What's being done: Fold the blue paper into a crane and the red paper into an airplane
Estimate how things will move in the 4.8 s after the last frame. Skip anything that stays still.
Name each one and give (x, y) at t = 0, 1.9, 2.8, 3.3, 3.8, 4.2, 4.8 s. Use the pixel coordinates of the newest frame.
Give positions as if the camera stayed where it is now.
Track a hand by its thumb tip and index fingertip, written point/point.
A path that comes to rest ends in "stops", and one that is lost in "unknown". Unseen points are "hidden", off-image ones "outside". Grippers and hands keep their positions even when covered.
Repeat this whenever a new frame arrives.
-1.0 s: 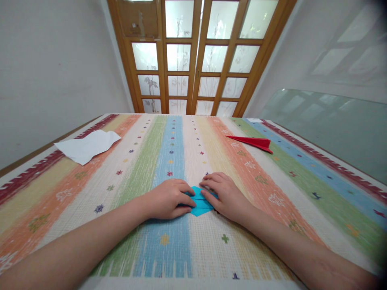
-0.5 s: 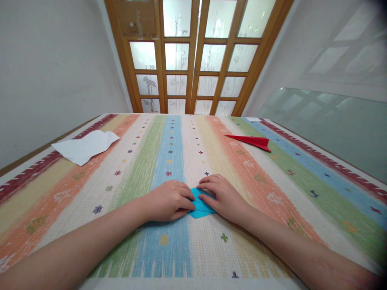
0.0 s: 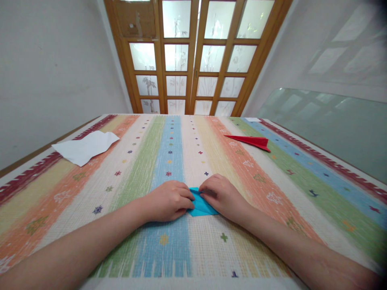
blue origami paper: (200, 203) (194, 200) (192, 197) (194, 195) (200, 202) (198, 204) (196, 206)
left hand: (189, 209)/(194, 212) (189, 205)/(194, 204) (185, 192)/(189, 190) (187, 191)/(192, 177) (194, 202)/(200, 181) (191, 204)/(197, 187) (190, 199)/(188, 197)
right hand: (203, 193)/(200, 194) (202, 205)/(195, 203) (201, 216)/(190, 190) (206, 195)/(197, 192) (202, 198)/(201, 201) (202, 201)/(205, 207) (200, 199)/(204, 203)

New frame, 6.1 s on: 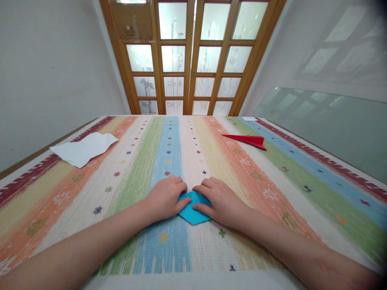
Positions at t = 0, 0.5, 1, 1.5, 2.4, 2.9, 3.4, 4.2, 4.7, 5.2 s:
blue origami paper: (193, 207) (193, 207) (193, 210) (193, 213) (192, 209) (192, 209) (193, 208) (191, 204) (189, 202) (198, 185)
left hand: (190, 200)/(185, 195) (192, 204)/(189, 194) (188, 201)/(188, 198) (183, 210)/(190, 211) (188, 221)/(191, 219) (188, 210)/(193, 206) (189, 220)/(191, 220) unknown
right hand: (195, 206)/(195, 195) (196, 201)/(196, 195) (199, 200)/(199, 199) (200, 211)/(203, 216) (201, 219)/(204, 221) (200, 212)/(203, 212) (200, 215)/(198, 221) (198, 214)/(200, 215) (199, 202)/(196, 203) (200, 182)/(200, 185)

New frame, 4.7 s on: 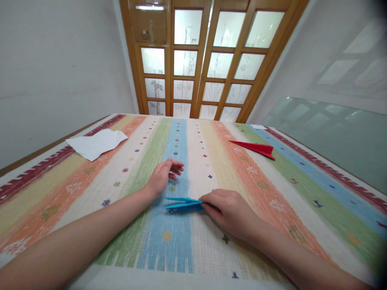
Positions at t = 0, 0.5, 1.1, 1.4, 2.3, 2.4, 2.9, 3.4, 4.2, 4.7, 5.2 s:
blue origami paper: (194, 204) (205, 187) (199, 191) (199, 190) (212, 201) (212, 202) (211, 202) (208, 202) (206, 195) (205, 197) (200, 193)
left hand: (172, 157)/(183, 166) (200, 190)/(200, 190) (201, 189)/(192, 192) (201, 187)/(195, 186) (200, 207)/(208, 203) (200, 207)/(207, 203) (200, 208)/(206, 204) (197, 202)/(206, 201) (201, 197)/(201, 196) (207, 197)/(200, 195) (202, 187)/(194, 191)
right hand: (205, 204)/(201, 206) (207, 185)/(206, 188) (203, 191)/(199, 191) (202, 190)/(203, 198) (210, 203)/(211, 197) (209, 203)/(210, 198) (208, 199)/(208, 196) (207, 200)/(206, 198) (208, 198)/(207, 197) (205, 195)/(208, 201) (206, 194)/(210, 195)

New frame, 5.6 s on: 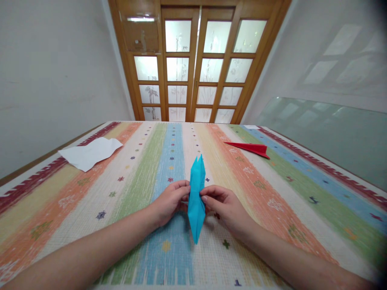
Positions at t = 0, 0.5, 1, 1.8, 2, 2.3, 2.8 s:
left hand: (196, 188)/(197, 192) (195, 189)/(191, 191) (197, 193)/(189, 192) (195, 188)/(189, 197) (198, 194)/(192, 196) (199, 197)/(190, 196) (199, 197)/(196, 196)
right hand: (201, 197)/(200, 196) (200, 198)/(200, 198) (199, 201)/(197, 200) (201, 201)/(193, 197) (200, 200)/(195, 202) (200, 197)/(199, 197) (198, 197)/(201, 201)

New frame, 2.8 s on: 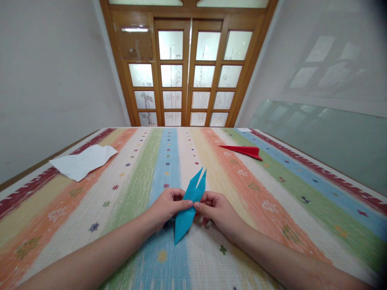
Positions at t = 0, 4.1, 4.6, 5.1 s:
blue origami paper: (189, 204) hidden (182, 194) (188, 199)
right hand: (194, 203)/(196, 206) (223, 210)/(246, 246) (193, 186)/(193, 179) (192, 194)/(195, 200)

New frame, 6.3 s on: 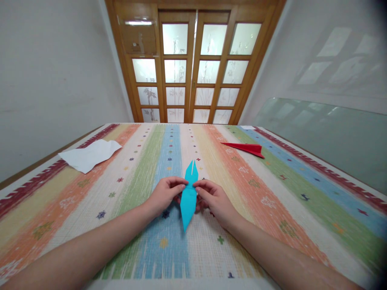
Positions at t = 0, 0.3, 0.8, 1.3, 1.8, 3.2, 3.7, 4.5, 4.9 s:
left hand: (188, 185)/(188, 184) (186, 184)/(189, 181) (185, 184)/(187, 180) (187, 188)/(189, 182) (189, 186)/(186, 186) (191, 187)/(196, 188) (186, 180)/(189, 187) (188, 185)/(185, 183) (186, 187)/(189, 180)
right hand: (195, 187)/(194, 187) (197, 187)/(193, 184) (196, 189)/(192, 184) (193, 192)/(192, 185) (195, 188)/(200, 189) (193, 193)/(193, 194) (190, 197)/(186, 188) (195, 189)/(192, 187) (194, 194)/(193, 184)

